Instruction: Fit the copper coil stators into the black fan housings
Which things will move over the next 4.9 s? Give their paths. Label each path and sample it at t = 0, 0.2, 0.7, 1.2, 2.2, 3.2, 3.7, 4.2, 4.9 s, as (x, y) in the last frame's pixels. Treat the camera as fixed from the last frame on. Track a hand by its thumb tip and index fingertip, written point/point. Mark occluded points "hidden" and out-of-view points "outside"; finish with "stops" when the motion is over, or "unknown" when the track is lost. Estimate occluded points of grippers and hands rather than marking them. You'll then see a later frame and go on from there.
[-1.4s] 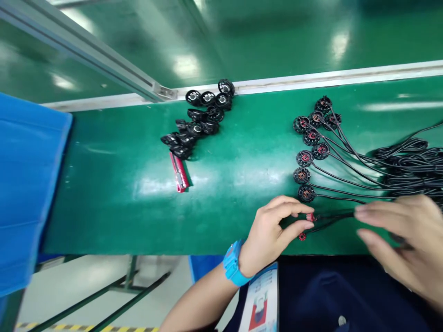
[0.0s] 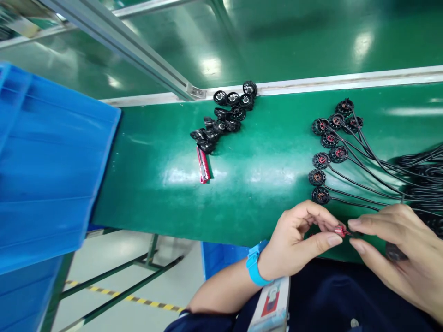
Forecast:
black round fan housing: hidden hidden hidden hidden hidden hidden (268, 160) (286, 181) (316, 211)
red copper coil stator with cable: (340, 231) (341, 232) (340, 232) (340, 230) (343, 228) (402, 213) outside (398, 229) (318, 214)
thin screwdriver: (395, 247) (391, 245) (388, 255) (386, 256) (393, 257) (442, 225) outside outside (396, 199)
left hand: (348, 245)/(335, 232) (347, 246)/(335, 232) (347, 246)/(335, 232) (342, 236)/(334, 225) (349, 235)/(338, 226) (251, 150)/(250, 134) (262, 158)/(265, 150) (290, 189)/(291, 177) (325, 224)/(324, 203)
right hand: (353, 235)/(350, 228) (357, 237)/(354, 237) (350, 234)/(347, 230) (350, 231)/(347, 229) (353, 231)/(350, 234) unknown

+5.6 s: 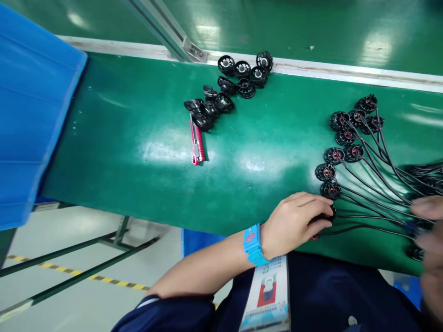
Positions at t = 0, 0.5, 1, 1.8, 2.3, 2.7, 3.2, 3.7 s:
red copper coil stator with cable: (315, 237) (315, 237) (315, 237) (315, 237) (314, 235) (330, 243) (332, 243) (337, 244)
thin screwdriver: (395, 224) (383, 234) (372, 232) (355, 228) (404, 277) (375, 262) (376, 260) (381, 264)
left hand: (334, 225)/(332, 219) (325, 222)/(331, 225) (327, 222)/(330, 224) (330, 223)/(328, 214) (315, 239)/(317, 232) (336, 257)/(324, 247) (335, 256)/(328, 242) (338, 249)/(325, 238)

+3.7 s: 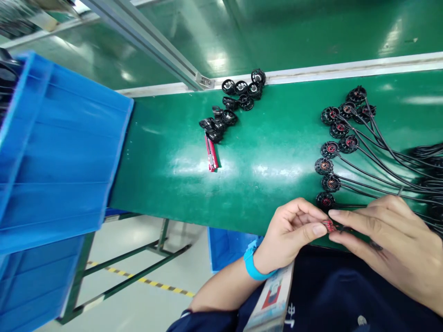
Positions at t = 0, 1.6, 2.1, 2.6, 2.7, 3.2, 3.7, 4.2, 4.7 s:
black round fan housing: hidden (250, 90) (258, 157) (288, 192) (308, 215) (326, 221) (325, 224) (329, 224) (329, 219)
red copper coil stator with cable: (330, 226) hidden hidden hidden (330, 225) (329, 226) (332, 220) (331, 221) (343, 224)
thin screwdriver: (375, 243) hidden hidden hidden (421, 199) (413, 213) (407, 207) (408, 213) (415, 224)
left hand: (330, 230)/(322, 224) (256, 95)/(249, 83) (252, 143)/(257, 153) (291, 202)/(290, 184) (308, 226)/(308, 205) (329, 235)/(330, 216) (334, 231)/(330, 224) (337, 233)/(333, 223) (334, 230)/(327, 222)

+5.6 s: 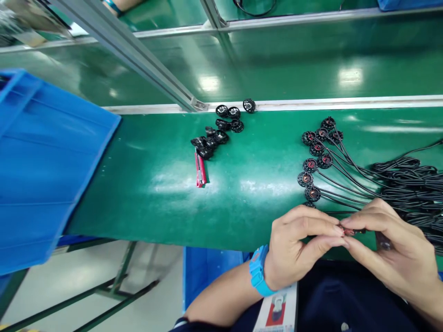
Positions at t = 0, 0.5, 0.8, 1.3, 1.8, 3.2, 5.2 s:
red copper coil stator with cable: (347, 231) (341, 233) (339, 234) (336, 236) (318, 232) (314, 227) (309, 225)
thin screwdriver: (384, 243) (385, 248) (389, 259) (383, 265) (381, 211) (370, 247) hidden
left hand: (351, 247)/(343, 237) (351, 249)/(341, 240) (348, 246)/(333, 242) (344, 249)/(329, 242) (321, 245)/(310, 221) (314, 237)/(317, 237) (321, 253)/(318, 190)
right hand: (343, 235)/(343, 229) (345, 236)/(345, 232) (346, 235)/(342, 231) (347, 239)/(342, 236) (332, 241)/(323, 232) (364, 251)/(344, 230) (416, 226)/(440, 183)

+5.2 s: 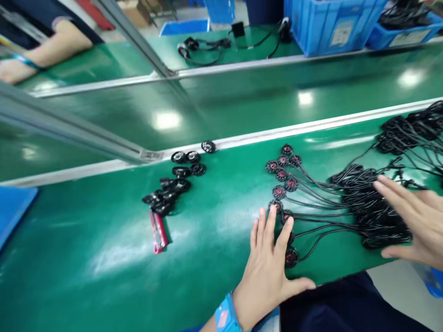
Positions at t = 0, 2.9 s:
black round fan housing: (291, 257) (315, 189)
red copper coil stator with cable: (291, 258) (315, 189)
bunch of black cables with fan housings: (350, 201) (396, 196)
left hand: (311, 282)/(290, 220) (326, 207)/(326, 160)

